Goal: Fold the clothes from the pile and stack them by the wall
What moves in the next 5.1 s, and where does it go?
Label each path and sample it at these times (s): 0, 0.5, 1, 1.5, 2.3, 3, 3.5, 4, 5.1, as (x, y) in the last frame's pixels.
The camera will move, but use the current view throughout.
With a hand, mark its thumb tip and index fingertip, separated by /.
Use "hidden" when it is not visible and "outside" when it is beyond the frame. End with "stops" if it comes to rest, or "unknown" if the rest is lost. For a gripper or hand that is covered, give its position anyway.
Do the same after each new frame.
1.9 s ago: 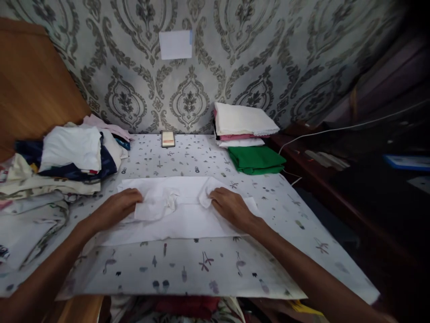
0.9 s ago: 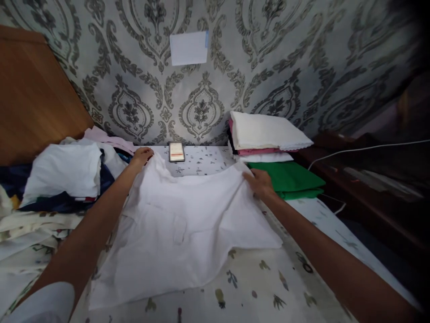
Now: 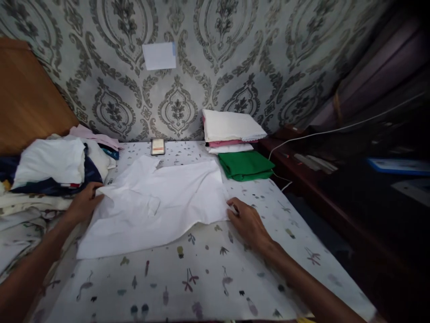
white T-shirt: (163, 205) (173, 206) (175, 207) (178, 193) (165, 197) (164, 218) (173, 215) (177, 215) (174, 223)
left hand: (105, 196)/(104, 188) (109, 193)/(109, 186) (136, 167)/(134, 166) (135, 153)/(136, 153) (95, 234)/(107, 225) (138, 219)/(142, 201) (130, 212)/(133, 197) unknown
right hand: (233, 210)/(228, 208) (239, 206)/(236, 203) (211, 166)/(209, 165) (213, 155)/(211, 155) (223, 227)/(225, 231) (186, 217)/(184, 200) (218, 191)/(217, 184) (210, 161)/(203, 156) (230, 191)/(222, 188)

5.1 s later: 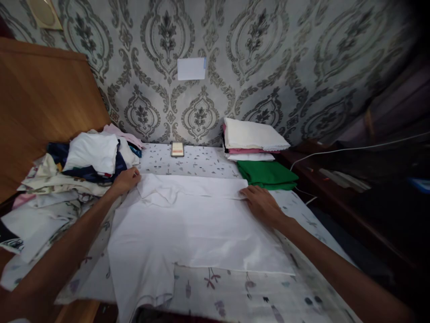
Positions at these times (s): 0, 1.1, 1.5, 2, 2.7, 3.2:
white T-shirt: (191, 223) (192, 223) (185, 223) (183, 226) (181, 227) (182, 230)
left hand: (139, 176)/(138, 177) (162, 180)/(161, 176) (158, 200)/(158, 190) (152, 203)/(155, 188) (147, 210)/(152, 212) (166, 200)/(166, 187)
right hand: (251, 198)/(241, 194) (232, 188)/(231, 181) (200, 202)/(196, 195) (174, 190)/(175, 192) (187, 198)/(178, 203) (172, 202)/(168, 192)

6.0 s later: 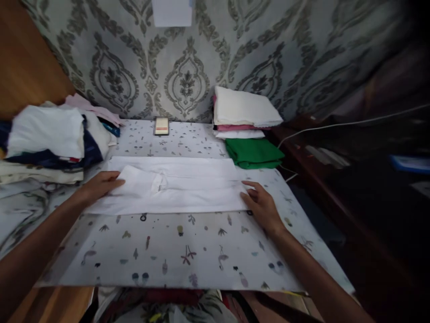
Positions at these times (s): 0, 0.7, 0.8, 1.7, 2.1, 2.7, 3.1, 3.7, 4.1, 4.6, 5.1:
left hand: (129, 180)/(125, 182) (130, 178)/(133, 176) (129, 179)/(135, 174) (104, 201)/(116, 187) (92, 210)/(103, 190) (88, 211)/(89, 212) (92, 193)/(94, 196) (137, 177)/(142, 175) (141, 177)/(145, 171) (141, 179)/(144, 171) (155, 184)/(158, 173)
right hand: (241, 192)/(241, 184) (241, 193)/(237, 184) (213, 187)/(208, 180) (138, 163)/(140, 167) (140, 164)/(143, 167) (140, 164)/(143, 169) (141, 170)/(138, 158) (152, 168)/(147, 160) (164, 171)/(168, 177) (206, 192)/(200, 184) (257, 187)/(251, 186)

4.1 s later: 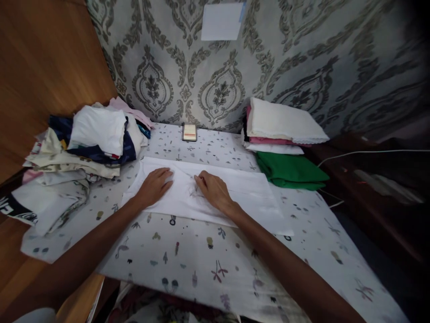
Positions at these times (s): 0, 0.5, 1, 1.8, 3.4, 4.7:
white T-shirt: (202, 194) (201, 193) (205, 192) (206, 195) (189, 192) (186, 190)
left hand: (171, 180)/(173, 174) (171, 182)/(173, 174) (185, 189)/(188, 178) (199, 189)/(198, 173) (206, 164)/(202, 163) (209, 156)/(210, 157)
right hand: (196, 177)/(198, 183) (238, 205)/(231, 195) (298, 209)/(288, 206) (274, 212)/(281, 215) (207, 212)/(200, 217) (237, 216)/(236, 206)

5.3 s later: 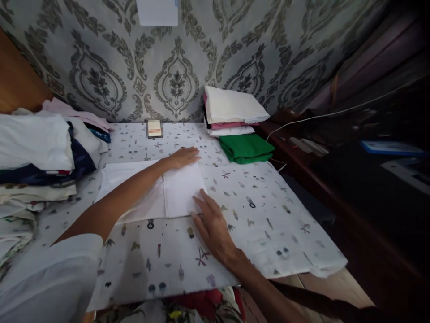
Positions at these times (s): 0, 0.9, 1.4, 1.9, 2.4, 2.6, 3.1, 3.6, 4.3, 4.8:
white T-shirt: (160, 193) (182, 188) (154, 182) (151, 187) (146, 193) (154, 191) stops
left hand: (198, 158)/(200, 153) (210, 153)/(213, 149) (146, 152)/(148, 146) (131, 158)/(132, 157) (134, 165)/(143, 164) (162, 194)/(162, 185) (134, 160)/(134, 161) (137, 163)/(136, 163) (130, 161)/(132, 159) (137, 230)/(136, 225)
right hand: (194, 213)/(193, 198) (229, 194)/(234, 200) (156, 207)/(151, 212) (138, 214)/(133, 222) (150, 180)/(144, 178) (157, 169)/(152, 163) (147, 174)/(149, 164) (141, 178)/(148, 165) (141, 179)/(146, 166) (133, 178)/(131, 167)

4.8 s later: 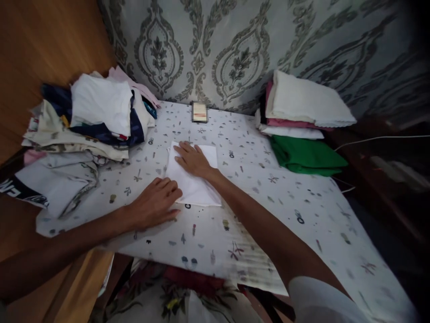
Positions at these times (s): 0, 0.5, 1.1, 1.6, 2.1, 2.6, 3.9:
left hand: (179, 206)/(178, 201) (164, 196)/(171, 197) (166, 194)/(171, 192) (166, 194)/(171, 187) (152, 205)/(160, 196) (155, 190)/(163, 189) (201, 165)/(205, 164)
right hand: (177, 157)/(175, 146) (170, 164)/(173, 148) (178, 196)/(179, 198) (178, 181)/(174, 175) (175, 187)/(173, 172) (176, 206)/(169, 206) (176, 192)/(172, 180)

